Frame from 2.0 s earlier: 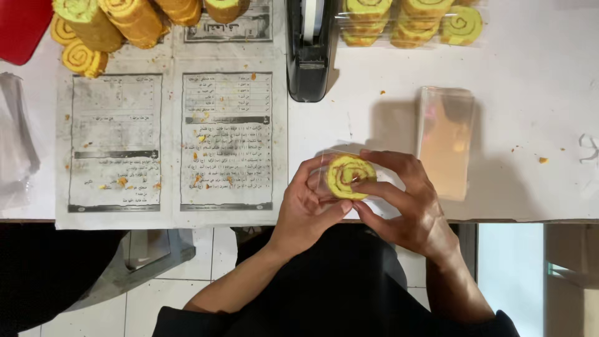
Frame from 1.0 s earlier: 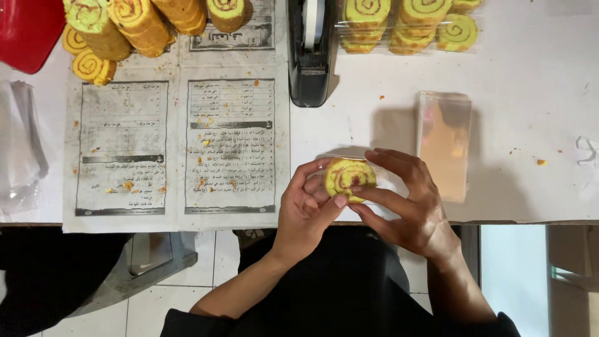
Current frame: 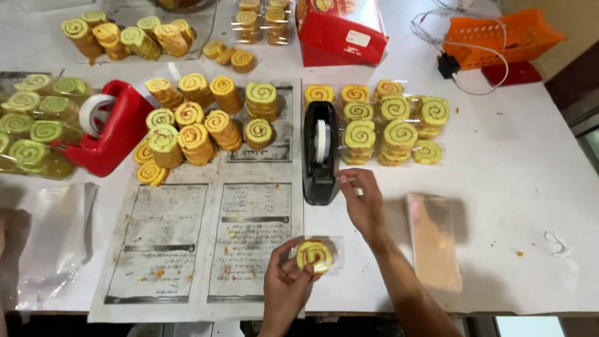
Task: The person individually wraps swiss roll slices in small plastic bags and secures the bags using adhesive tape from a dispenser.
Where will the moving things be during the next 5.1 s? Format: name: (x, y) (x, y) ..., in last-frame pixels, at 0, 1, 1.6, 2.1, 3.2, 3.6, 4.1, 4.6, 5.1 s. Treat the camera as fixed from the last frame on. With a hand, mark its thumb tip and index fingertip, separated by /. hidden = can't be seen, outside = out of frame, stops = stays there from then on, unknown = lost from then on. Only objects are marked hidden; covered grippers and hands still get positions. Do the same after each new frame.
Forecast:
yellow-green swiss roll slice in clear wrapper: (314, 256) (295, 254) (299, 217) (307, 218) (312, 219) (314, 217) (334, 232) (351, 256) (347, 268)
left hand: (313, 264)/(298, 243) (294, 266)/(280, 242) (299, 232)/(277, 206) (309, 231)/(281, 206) (315, 236)/(284, 212) (312, 229)/(288, 206) (332, 243)/(308, 214) (351, 268)/(342, 248) (337, 268)/(336, 256)
right hand: (342, 178)/(339, 176) (331, 194)/(332, 203) (322, 237)/(325, 239) (319, 237)/(321, 238) (320, 231)/(329, 242) (322, 236)/(345, 253) (332, 254)/(348, 236) (373, 268)/(380, 226) (365, 274)/(367, 246)

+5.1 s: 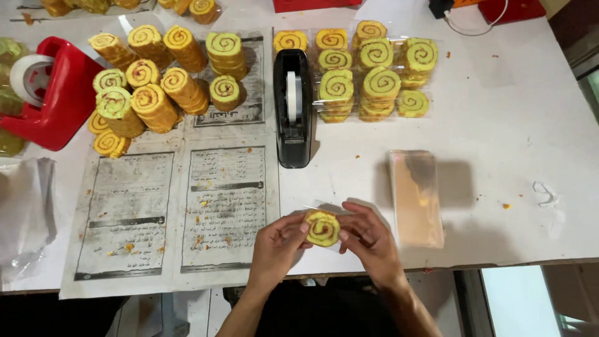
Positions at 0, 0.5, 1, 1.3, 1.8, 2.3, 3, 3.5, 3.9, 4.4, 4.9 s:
yellow-green swiss roll slice in clear wrapper: (322, 228) (324, 230) (330, 222) (335, 227) (347, 236) (440, 175) (432, 93) stops
left hand: (311, 228)/(312, 216) (314, 224)/(314, 217) (305, 217)/(315, 211) (314, 222)/(319, 215) (327, 232)/(328, 231) (379, 200)/(380, 193) (392, 206)/(393, 198) (417, 223)/(412, 212) (422, 215)/(422, 213) (403, 236)/(414, 228) (409, 240)/(410, 229)
right hand: (340, 233)/(343, 204) (335, 243)/(342, 203) (346, 232)/(350, 198) (349, 237)/(353, 202) (357, 244)/(358, 211) (439, 187)/(446, 161) (425, 100)/(443, 80) (430, 107)/(447, 82) (457, 90)/(445, 98) (523, 100)/(524, 91) (442, 253)/(440, 243)

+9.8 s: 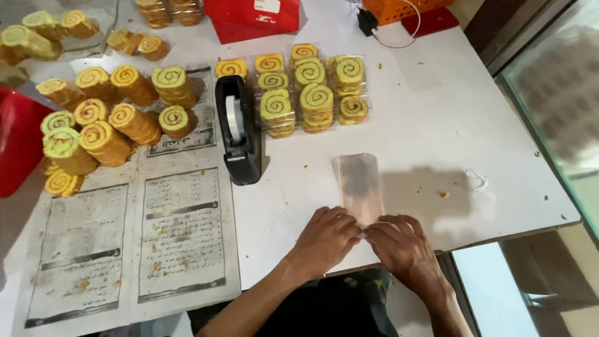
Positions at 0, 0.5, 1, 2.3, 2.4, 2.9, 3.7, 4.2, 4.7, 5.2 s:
clear plastic wrapper: (361, 195) (357, 191) (358, 200) (280, 214) (278, 215) (275, 206) (272, 212) stops
left hand: (359, 238)/(358, 233) (353, 223)/(353, 223) (356, 246)/(350, 229) (286, 262)/(277, 244) (288, 262)/(277, 243) (275, 239)/(271, 229) (273, 230)/(275, 225) (266, 227)/(278, 217) (256, 231)/(272, 221) (281, 238)/(283, 225)
right hand: (373, 236)/(367, 234) (362, 225)/(362, 224) (382, 218)/(380, 218) (290, 250)/(289, 241) (290, 249)/(289, 240) (290, 235)/(290, 227) (293, 236)/(292, 225) (291, 232)/(289, 220) (291, 233)/(289, 220) (295, 237)/(291, 221)

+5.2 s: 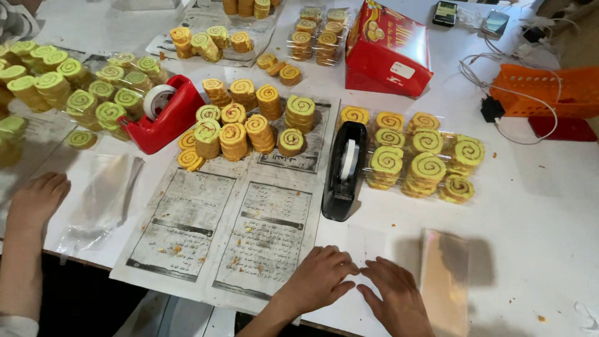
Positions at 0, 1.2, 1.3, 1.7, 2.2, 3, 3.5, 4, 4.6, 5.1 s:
left hand: (353, 284)/(357, 272) (352, 281)/(357, 275) (352, 280)/(357, 274) (352, 283)/(357, 274) (352, 281)/(355, 275) (315, 257)/(318, 253) (289, 151)/(276, 130) (294, 148)/(276, 132) (303, 144)/(284, 124) (299, 144)/(286, 121)
right hand: (360, 287)/(363, 271) (362, 289)/(364, 273) (362, 288)/(365, 273) (363, 289)/(365, 272) (363, 285)/(362, 276) (359, 281)/(361, 269) (359, 267)/(359, 253) (364, 284)/(363, 268) (361, 273)/(351, 261) unknown

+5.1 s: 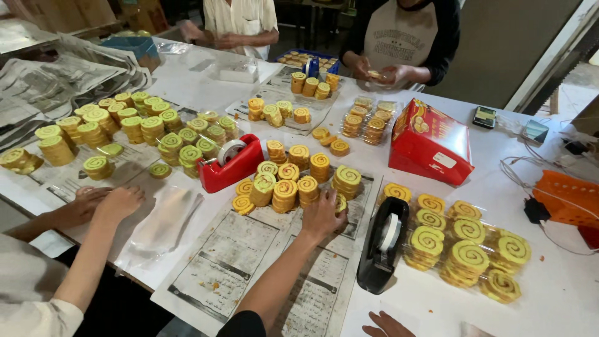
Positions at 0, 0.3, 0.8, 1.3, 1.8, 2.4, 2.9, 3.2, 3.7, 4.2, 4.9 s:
yellow-green swiss roll slice: (339, 202) (338, 203) (337, 203) (334, 206) (329, 258) (377, 324) (389, 336) outside outside outside outside
left hand: (343, 211)/(334, 188) (343, 213)/(330, 197) (343, 214)/(330, 189) (341, 216)/(327, 194) (339, 273)/(327, 242) outside/(383, 303) outside/(396, 311) outside/(386, 313) outside/(396, 310) outside/(400, 318) outside

